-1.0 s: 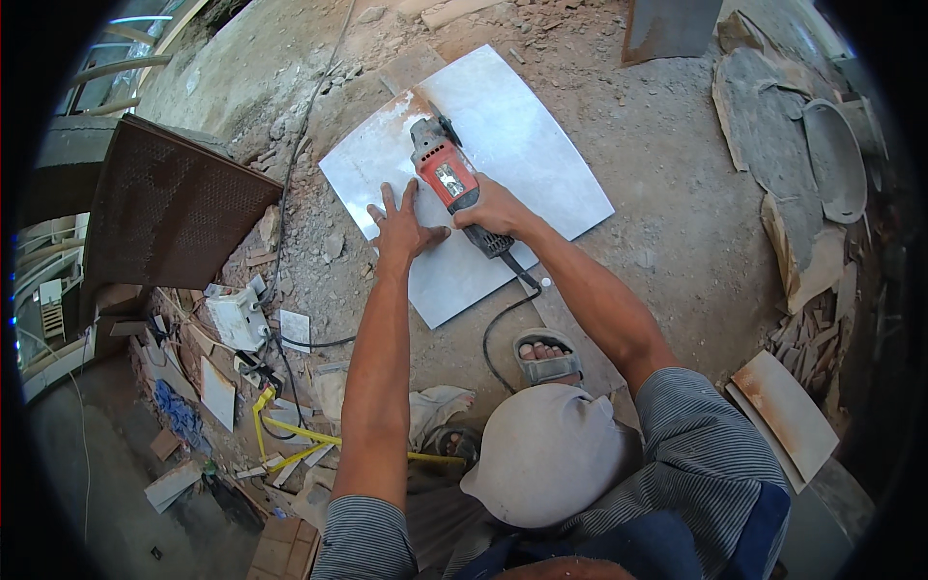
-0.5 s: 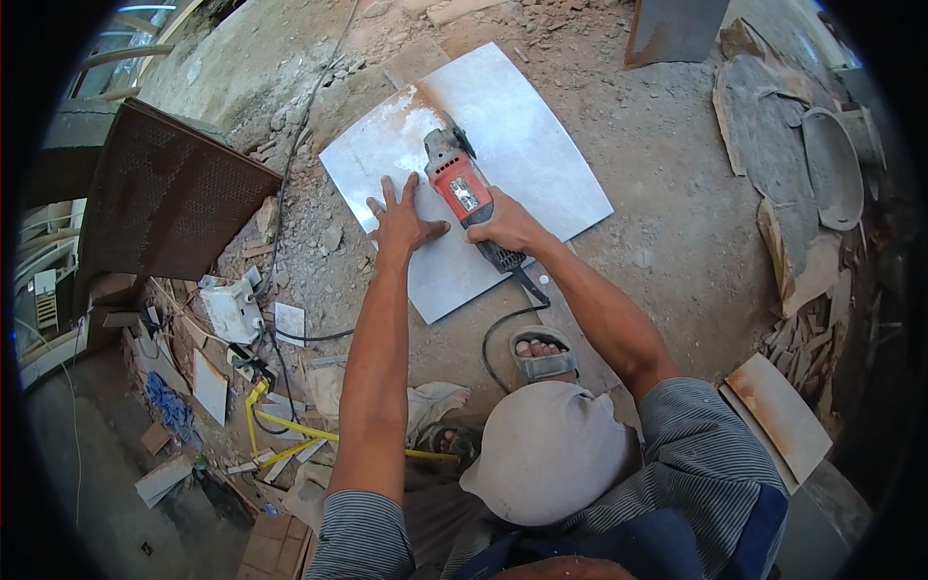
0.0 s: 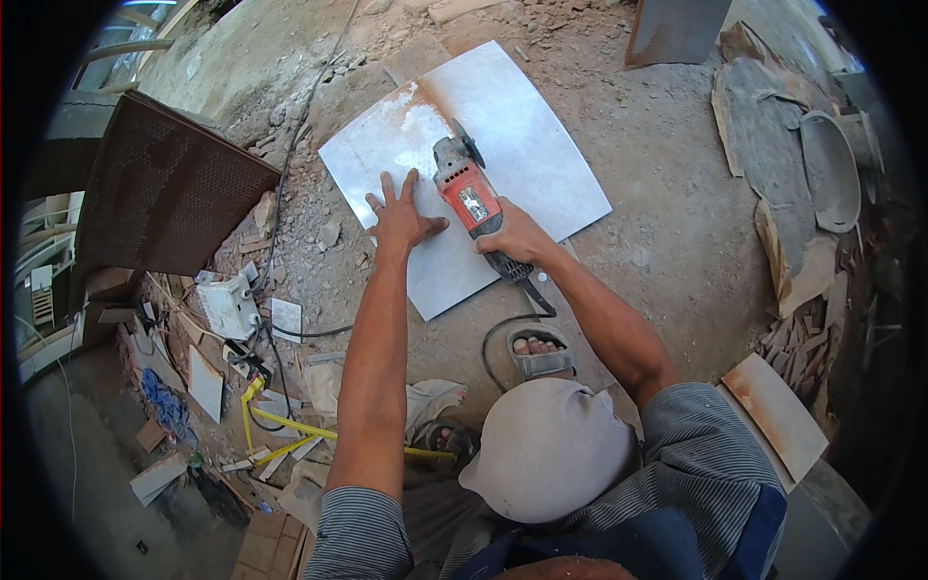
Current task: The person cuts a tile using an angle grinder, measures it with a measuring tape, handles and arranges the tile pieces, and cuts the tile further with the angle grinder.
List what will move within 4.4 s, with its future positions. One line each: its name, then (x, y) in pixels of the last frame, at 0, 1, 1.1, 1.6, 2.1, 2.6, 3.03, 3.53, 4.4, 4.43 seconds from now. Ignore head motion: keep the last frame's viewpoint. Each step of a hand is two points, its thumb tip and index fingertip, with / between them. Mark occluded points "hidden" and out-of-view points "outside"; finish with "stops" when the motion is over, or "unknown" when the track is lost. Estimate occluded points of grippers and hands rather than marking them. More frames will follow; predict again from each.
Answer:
red and black angle grinder: (477, 204) (504, 245) (507, 253) (441, 143) (416, 117) (417, 119) (429, 131) (447, 160) (488, 221) (490, 223)
right hand: (479, 248)/(486, 213) (506, 290)/(514, 251) (510, 297)/(517, 257) (443, 185)/(450, 156) (417, 151)/(424, 130) (416, 152)/(424, 133) (427, 162)/(436, 147) (449, 198)/(455, 171) (491, 264)/(497, 229) (493, 267)/(498, 232)

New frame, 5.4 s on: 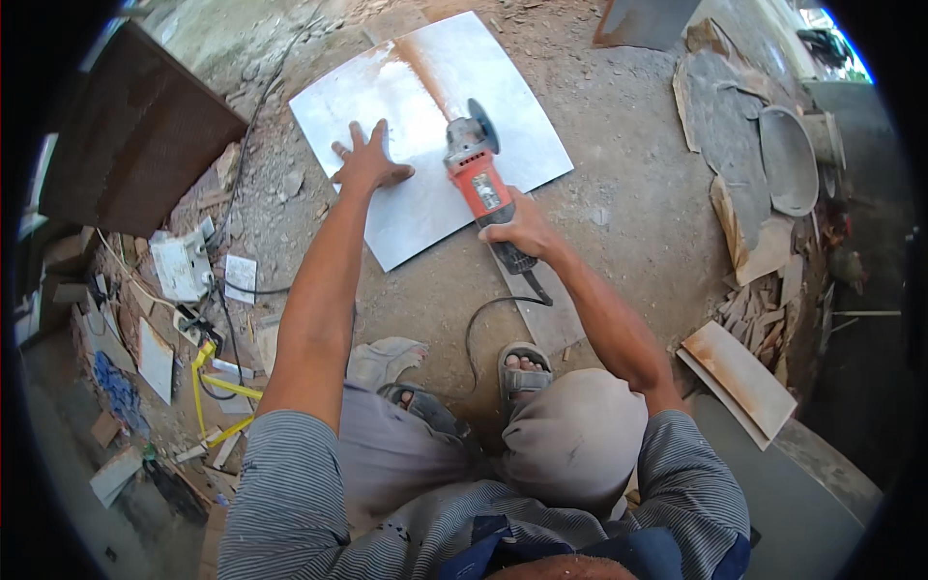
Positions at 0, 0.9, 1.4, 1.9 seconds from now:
red and black angle grinder: (486, 191) (451, 180) (458, 193) (470, 210)
right hand: (485, 236)/(495, 196) (455, 221)/(465, 187) (464, 236)/(474, 200) (476, 253)/(482, 217)

